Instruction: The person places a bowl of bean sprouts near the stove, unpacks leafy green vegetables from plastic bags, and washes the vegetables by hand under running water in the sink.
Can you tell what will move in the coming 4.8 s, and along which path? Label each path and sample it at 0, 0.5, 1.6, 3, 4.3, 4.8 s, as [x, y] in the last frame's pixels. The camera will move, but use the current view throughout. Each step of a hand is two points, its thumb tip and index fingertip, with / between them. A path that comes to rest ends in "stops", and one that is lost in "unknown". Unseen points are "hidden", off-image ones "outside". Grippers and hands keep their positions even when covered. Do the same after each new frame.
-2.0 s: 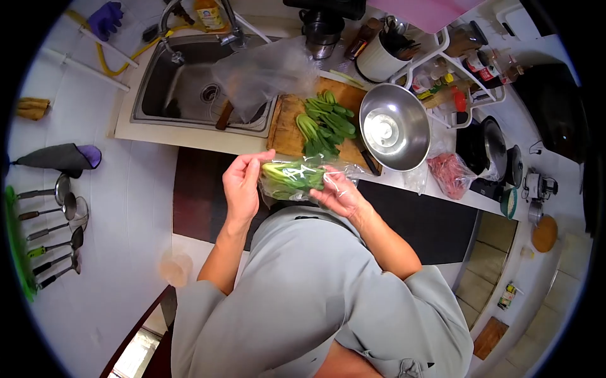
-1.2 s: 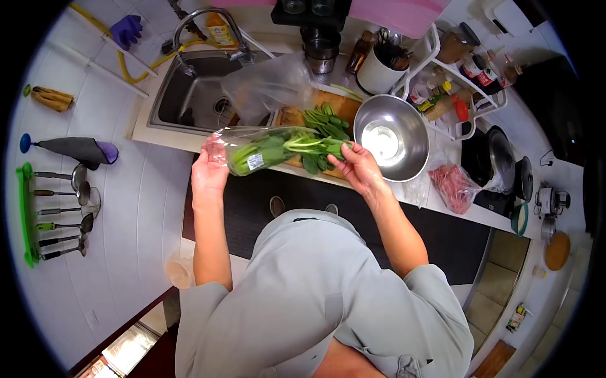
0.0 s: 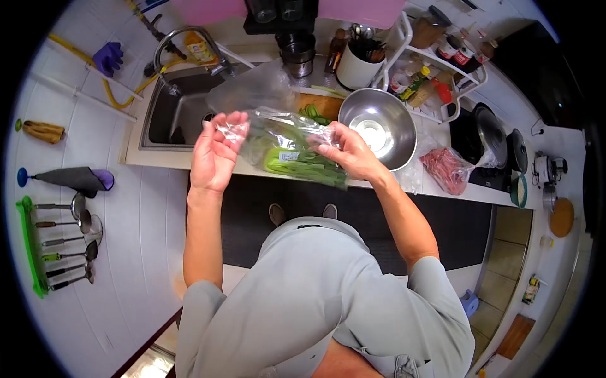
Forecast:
bunch of leafy green vegetables: [312, 117] [312, 117] [312, 117] [312, 117] [290, 128] [279, 154]
clear labeled bag of greens: [294, 151] [333, 149] [337, 172] [420, 145] stops
left hand: [205, 123]/[223, 116] [296, 152]/[316, 140] [318, 183]/[322, 168] [277, 149]/[279, 152] [298, 134]/[302, 136] [283, 155]/[292, 159]
right hand: [320, 150]/[320, 142] [383, 154]/[385, 127] [390, 167]/[391, 151] [363, 181]/[362, 178] [293, 143]/[302, 129] [281, 109]/[293, 99]

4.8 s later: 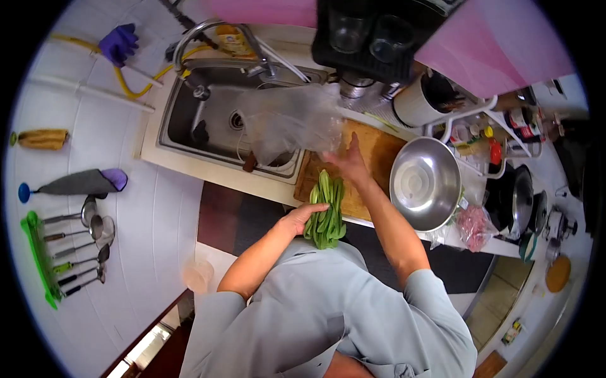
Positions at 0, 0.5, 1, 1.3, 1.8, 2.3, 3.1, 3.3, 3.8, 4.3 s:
bunch of leafy green vegetables: [326, 212] [257, 206] [254, 209] [240, 220] [231, 217] [218, 210] [234, 203] [212, 207] [142, 193] [127, 185]
large empty translucent plastic bag: [289, 120] [339, 109] [358, 139] [356, 136] [408, 174] [521, 255] [334, 212] [309, 220] [256, 218] [186, 152]
left hand: [327, 206]/[334, 208] [249, 195]/[263, 186] [238, 196]/[252, 183] [226, 207]/[241, 193] [205, 196]/[224, 185] [201, 191]/[218, 181] [209, 188]/[224, 176] [197, 196]/[213, 188] [155, 192]/[169, 182] [140, 189]/[151, 183]
right hand: [333, 148]/[347, 135] [394, 138]/[392, 131] [397, 159]/[394, 151] [387, 159]/[389, 152] [448, 212]/[470, 198] [491, 283]/[502, 286] [365, 236]/[360, 226] [324, 250]/[319, 236] [269, 239]/[266, 234] [181, 157]/[187, 146]

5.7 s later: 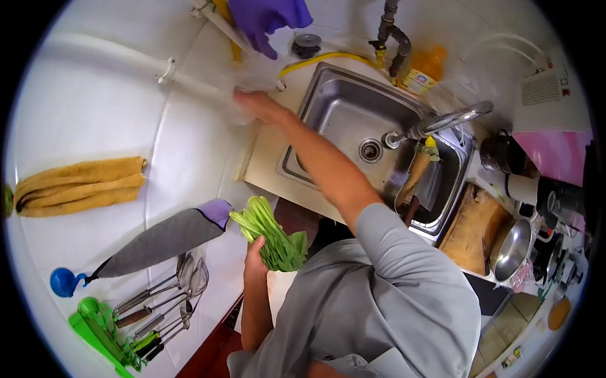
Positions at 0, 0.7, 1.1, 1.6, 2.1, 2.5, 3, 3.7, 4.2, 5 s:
bunch of leafy green vegetables: [271, 235] [277, 240] [245, 221] [245, 208] [242, 204] [227, 196] [242, 201] [328, 168] [364, 157] [360, 165]
large empty translucent plastic bag: [244, 93] [260, 89] [241, 172] [268, 138] [239, 127] [240, 126] [250, 137] stops
left hand: [263, 238]/[270, 222] [264, 240]/[277, 227] [231, 228]/[253, 207] [230, 212]/[256, 197] [230, 211]/[250, 194] [212, 202]/[233, 183] [229, 208]/[248, 189] [330, 166]/[330, 155] [368, 156]/[363, 141] [357, 150]/[351, 138]
right hand: [232, 95]/[236, 102] [236, 107]/[236, 92] [245, 191]/[247, 193] [280, 184]/[284, 156] [232, 131]/[234, 122] [250, 118]/[252, 119] [288, 146]/[298, 125] [422, 164]/[424, 159] [421, 151]/[432, 142] [376, 156]/[377, 155]

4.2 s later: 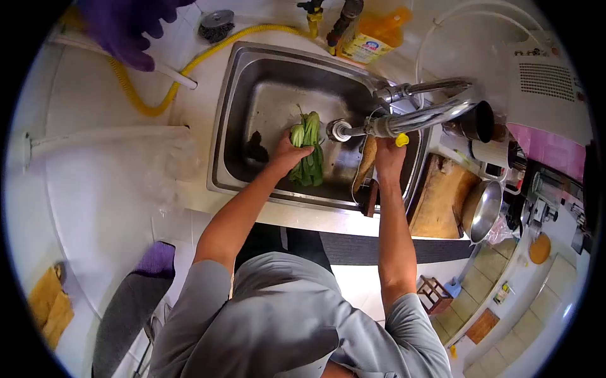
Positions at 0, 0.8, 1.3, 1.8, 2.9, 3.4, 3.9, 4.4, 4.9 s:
bunch of leafy green vegetables: [307, 149] [303, 153] [290, 146] [304, 157] [312, 158] [319, 164] [323, 163] [318, 162] [318, 160]
left hand: [312, 148]/[302, 129] [297, 137]/[287, 124] [315, 125]/[316, 120] [324, 128]/[330, 129] [322, 132]/[325, 127] [328, 136]/[328, 129] [336, 134]/[334, 139] [331, 135]/[325, 132] [325, 140]/[323, 137]
right hand: [378, 134]/[389, 120] [319, 138]/[320, 136] [313, 134]/[316, 121] [322, 142]/[327, 129] [326, 136]/[329, 120] [333, 139]/[335, 126] [342, 142]/[340, 134] [328, 144]/[333, 137] [333, 145]/[332, 141]

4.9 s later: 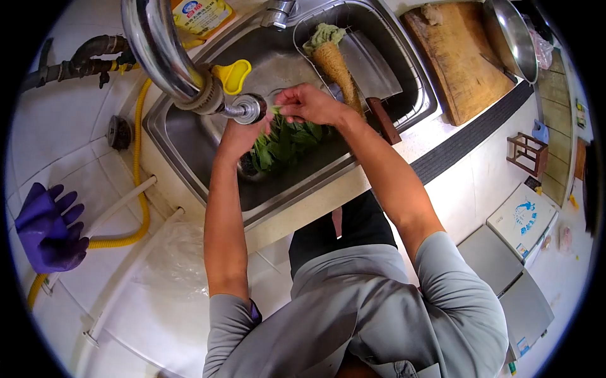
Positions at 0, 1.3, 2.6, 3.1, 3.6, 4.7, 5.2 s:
bunch of leafy green vegetables: [283, 140] [280, 140] [284, 139] [286, 141] [287, 136] [295, 128] [294, 129]
left hand: [270, 116]/[266, 115] [271, 106]/[271, 111] [261, 103]/[267, 104] [273, 110]/[273, 108] [268, 101]/[273, 103] [262, 103]/[268, 102] [260, 103]/[270, 101]
right hand: [281, 113]/[278, 110] [278, 113]/[274, 100] [275, 95]/[272, 93] [276, 110]/[272, 102] [271, 85]/[269, 87] [274, 37]/[267, 46] [276, 33]/[267, 40]

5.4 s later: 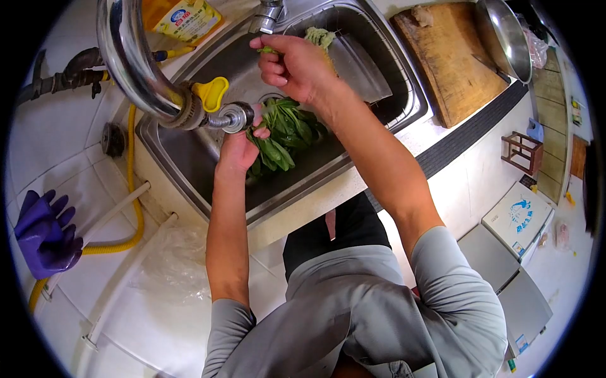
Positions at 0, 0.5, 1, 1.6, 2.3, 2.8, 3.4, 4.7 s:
bunch of leafy green vegetables: [282, 134] [272, 138] [272, 128] [267, 141] [270, 131] [270, 139] [263, 150] [270, 141]
left hand: [248, 110]/[258, 107] [244, 100]/[245, 94] [225, 89]/[229, 86] [222, 100]/[227, 93] [241, 89]/[244, 83] [234, 98]/[237, 97] [227, 135]/[235, 138] [252, 136]/[254, 141]
right hand: [264, 41]/[255, 48] [285, 102]/[279, 97] [258, 115]/[263, 100] [271, 103]/[269, 86] [277, 111]/[278, 107] [270, 121]/[261, 101] [272, 130]/[283, 119] [279, 134]/[286, 119]

